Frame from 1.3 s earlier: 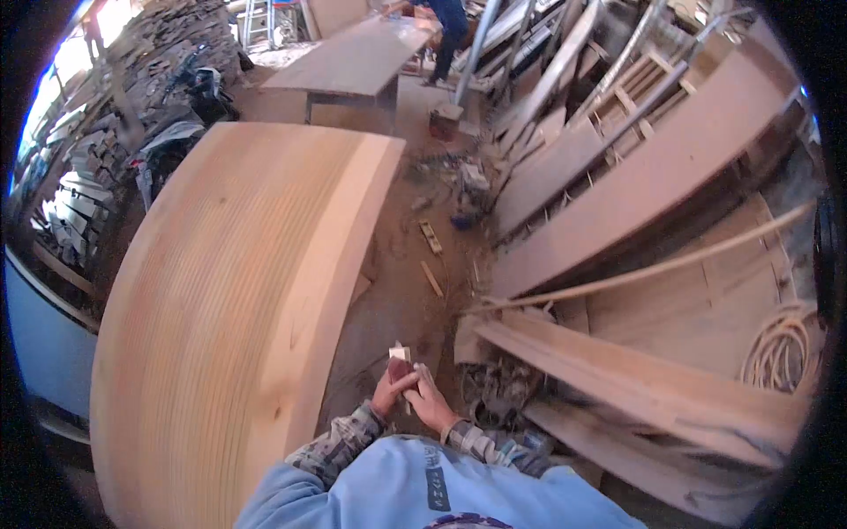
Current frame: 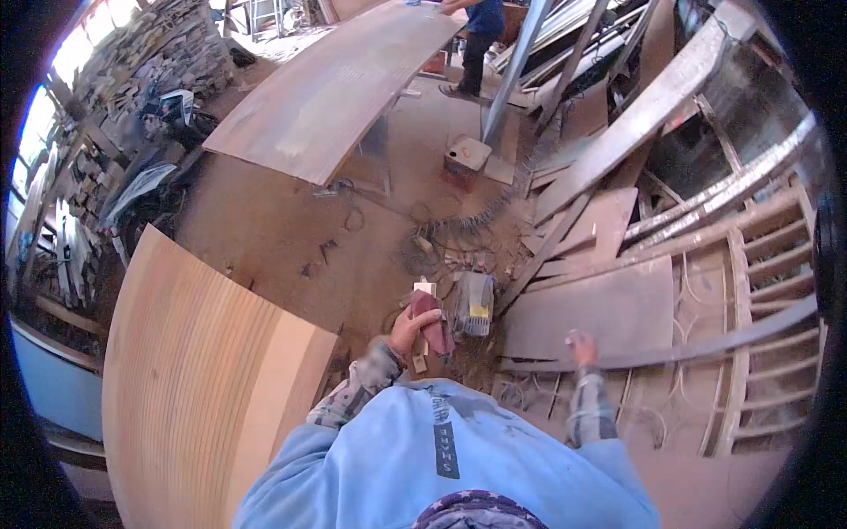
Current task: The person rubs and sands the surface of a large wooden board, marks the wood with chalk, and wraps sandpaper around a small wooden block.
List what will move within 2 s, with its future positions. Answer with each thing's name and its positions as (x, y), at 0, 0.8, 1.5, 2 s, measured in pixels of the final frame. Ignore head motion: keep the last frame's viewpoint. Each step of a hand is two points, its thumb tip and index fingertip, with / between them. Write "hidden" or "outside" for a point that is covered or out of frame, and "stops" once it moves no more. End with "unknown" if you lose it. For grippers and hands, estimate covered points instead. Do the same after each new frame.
small wooden block with maroon sandpaper: (429, 317) (381, 152) (396, 139) (433, 111)
left hand: (435, 316)/(436, 309) (390, 148)/(391, 151) (401, 132)/(404, 137) (439, 105)/(439, 109)
right hand: (569, 336)/(568, 340) (461, 291)/(466, 298) (451, 258)/(453, 266) (484, 229)/(484, 237)

